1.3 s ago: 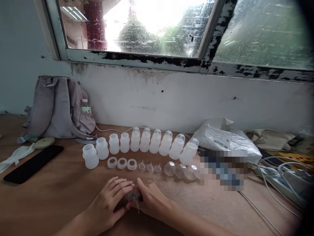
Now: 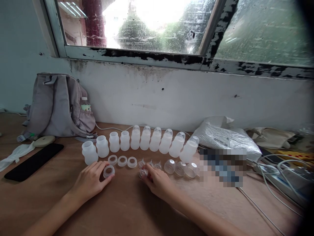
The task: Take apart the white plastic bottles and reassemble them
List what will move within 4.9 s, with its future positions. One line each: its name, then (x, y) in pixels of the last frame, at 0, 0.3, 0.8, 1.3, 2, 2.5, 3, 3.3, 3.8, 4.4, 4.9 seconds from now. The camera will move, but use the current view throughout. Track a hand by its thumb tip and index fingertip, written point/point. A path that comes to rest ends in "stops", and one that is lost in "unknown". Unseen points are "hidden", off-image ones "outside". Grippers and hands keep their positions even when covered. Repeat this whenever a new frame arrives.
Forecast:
white plastic baby bottle: (135, 139) (135, 139) (135, 140) (129, 189) (121, 199) (122, 197) (123, 196) (127, 202) (128, 204) (126, 202) (125, 204)
clear dome cap: (136, 129) (136, 129) (137, 129) (155, 185) (176, 180) stops
white plastic screw ring: hidden hidden hidden (144, 187) (142, 193) (144, 192) (144, 191) (148, 197) (149, 198) stops
clear silicone nipple: hidden hidden hidden hidden (150, 191) (151, 190) (151, 189) (156, 196) (156, 197) (155, 200) (154, 196)
left hand: (111, 174)/(109, 166) (111, 174)/(110, 165) (110, 174)/(113, 168) (120, 204)/(120, 184) (124, 197)/(119, 199) (124, 198)/(119, 198) (124, 198)/(119, 197) (127, 208)/(123, 201) (130, 207)/(125, 205) (125, 190)/(125, 205) (125, 214)/(123, 201)
right hand: (145, 175)/(143, 170) (145, 171)/(144, 165) (132, 132)/(137, 125) (157, 193)/(158, 183) (175, 179)/(180, 183) (173, 177)/(179, 172) (172, 178)/(178, 170) (155, 200)/(152, 198) (149, 197)/(146, 195) (146, 212)/(144, 192) (149, 199)/(146, 193)

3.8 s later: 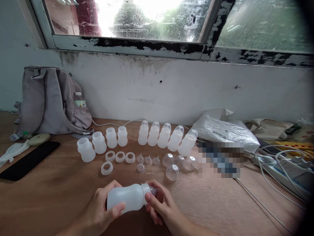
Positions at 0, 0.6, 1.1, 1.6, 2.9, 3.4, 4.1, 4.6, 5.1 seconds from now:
white plastic baby bottle: (127, 199) (125, 197) (124, 200) (124, 195) (120, 184) (121, 169) (125, 180) (126, 175) (134, 134)
white plastic screw ring: (146, 193) (144, 195) (144, 194) (145, 192) (145, 181) (144, 186) (145, 194) (147, 195) (147, 190)
clear silicone nipple: (154, 192) (152, 195) (152, 191) (153, 191) (151, 182) (149, 185) (147, 190) (150, 191) (150, 187)
left hand: (127, 203)/(122, 201) (122, 186)/(122, 200) (122, 210)/(120, 196) (121, 186)/(120, 200) (115, 174)/(115, 192) (110, 167)/(120, 174) (125, 195)/(123, 181) (134, 171)/(130, 162) (139, 130)/(134, 125)
right hand: (146, 192)/(144, 190) (144, 208)/(142, 188) (146, 195)/(144, 188) (146, 206)/(148, 176) (154, 184)/(156, 185) (153, 183)/(153, 185) (150, 186)/(148, 188) (153, 188)/(151, 188) (151, 189)/(150, 185)

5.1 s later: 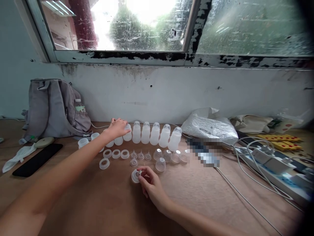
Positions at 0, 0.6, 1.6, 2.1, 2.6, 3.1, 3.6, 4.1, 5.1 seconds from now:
white plastic screw ring: (136, 176) (138, 177) (136, 181) (124, 175) (115, 163) stops
clear silicone nipple: (138, 174) (139, 175) (142, 178) (142, 169) (139, 167) (142, 164) (142, 170) (141, 163) (141, 163)
left hand: (131, 129)/(127, 126) (131, 141)/(133, 136) (127, 189)/(135, 182) (123, 179)/(124, 178) (114, 167)/(115, 164) (114, 166)/(116, 164) (112, 166)/(114, 165) (114, 166)/(116, 162) (116, 170)/(120, 166)
right hand: (139, 175)/(138, 173) (138, 175)/(136, 172) (135, 183)/(143, 173) (139, 172)/(142, 166) (143, 171)/(141, 168) (145, 172)/(138, 165) (144, 178)/(138, 176) (143, 179)/(136, 170) (141, 182)/(133, 176)

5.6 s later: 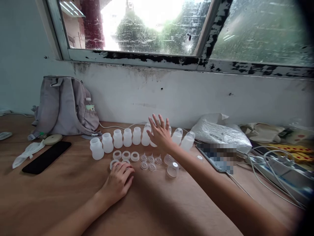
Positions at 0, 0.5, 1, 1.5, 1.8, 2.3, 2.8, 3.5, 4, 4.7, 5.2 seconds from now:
white plastic baby bottle: (146, 136) (139, 158) (145, 199) (144, 200) (142, 204) (139, 202) (133, 188) (145, 200) (143, 204) (141, 199) (141, 188)
clear dome cap: (148, 127) (157, 160) (171, 197) (174, 198) (174, 196) (174, 190) (186, 170) (184, 171) stops
white plastic screw ring: hidden (151, 159) (163, 196) (164, 197) (164, 197) (161, 194) (149, 173) (162, 192) (166, 199) (160, 191) (167, 177)
clear silicone nipple: hidden hidden hidden hidden hidden (169, 191) (155, 168) (169, 191) (173, 200) (167, 187) (174, 178)
left hand: (131, 176)/(135, 173) (137, 182)/(133, 166) (149, 212)/(152, 188) (151, 213)/(149, 188) (151, 203)/(145, 198) (145, 192)/(151, 197) (137, 175)/(144, 179) (146, 206)/(150, 188) (149, 206)/(146, 199) (149, 197)/(144, 194) (142, 181)/(146, 178)
right hand: (149, 130)/(149, 119) (155, 166)/(156, 154) (166, 204)/(164, 191) (170, 203)/(167, 196) (172, 205)/(167, 191) (176, 199)/(170, 181) (188, 174)/(185, 163) (163, 198)/(159, 189) (168, 211)/(161, 187) (171, 185)/(169, 184) (178, 178)/(179, 179)

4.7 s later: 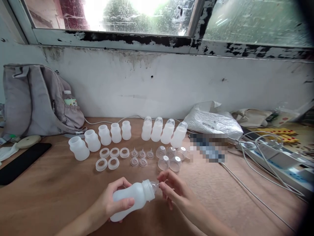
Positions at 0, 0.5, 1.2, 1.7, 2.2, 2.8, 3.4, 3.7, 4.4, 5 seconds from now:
white plastic baby bottle: (129, 200) (129, 188) (128, 174) (125, 177) (136, 128) (136, 129) stops
white plastic screw ring: (148, 190) (156, 175) (159, 186) (157, 189) (160, 192) (163, 190) (163, 193) (159, 193) (139, 188) (140, 189)
clear silicone nipple: (156, 186) (163, 175) (162, 182) (160, 185) (162, 186) (163, 185) (163, 188) (160, 189) (141, 186) (142, 185)
left hand: (134, 200)/(131, 195) (127, 182)/(134, 178) (128, 185)/(124, 169) (127, 175)/(126, 164) (140, 122)/(139, 117) (138, 124)/(139, 121) (143, 151)/(144, 144) (134, 190)/(142, 179) (135, 194)/(139, 181) (136, 193)/(139, 183)
right hand: (160, 183)/(159, 182) (168, 175)/(169, 176) (164, 179)/(163, 181) (160, 186)/(159, 184) (160, 190)/(161, 188) (158, 187)/(164, 186) (156, 190)/(164, 191) (152, 187)/(161, 191) (141, 184)/(143, 190) (143, 183)/(140, 183)

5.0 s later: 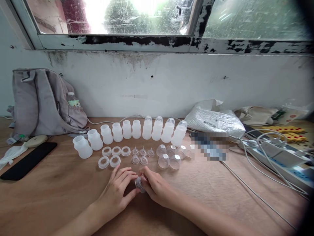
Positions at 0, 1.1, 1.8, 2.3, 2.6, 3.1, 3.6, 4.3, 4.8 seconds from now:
white baby bottle with clear cap: (147, 128) (147, 128) (147, 128) (147, 128) (147, 128) (147, 128) (142, 173) (143, 187) (144, 188)
white plastic screw ring: (140, 184) (129, 170) (125, 162) stops
clear silicone nipple: (142, 182) (147, 169) (152, 159) stops
left hand: (137, 189)/(139, 180) (124, 173)/(128, 174) (121, 170)/(125, 163) (121, 170)/(126, 163) (122, 170)/(125, 163) (122, 170)/(127, 162) (130, 190)/(123, 169) (136, 199)/(132, 183) (137, 203)/(131, 182)
right hand: (143, 179)/(140, 180) (148, 171)/(146, 171) (155, 159)/(153, 155) (154, 160)/(150, 155) (152, 160)/(150, 155) (149, 121)/(148, 113) (163, 171)/(162, 158) (162, 177)/(157, 175) (165, 178)/(159, 172)

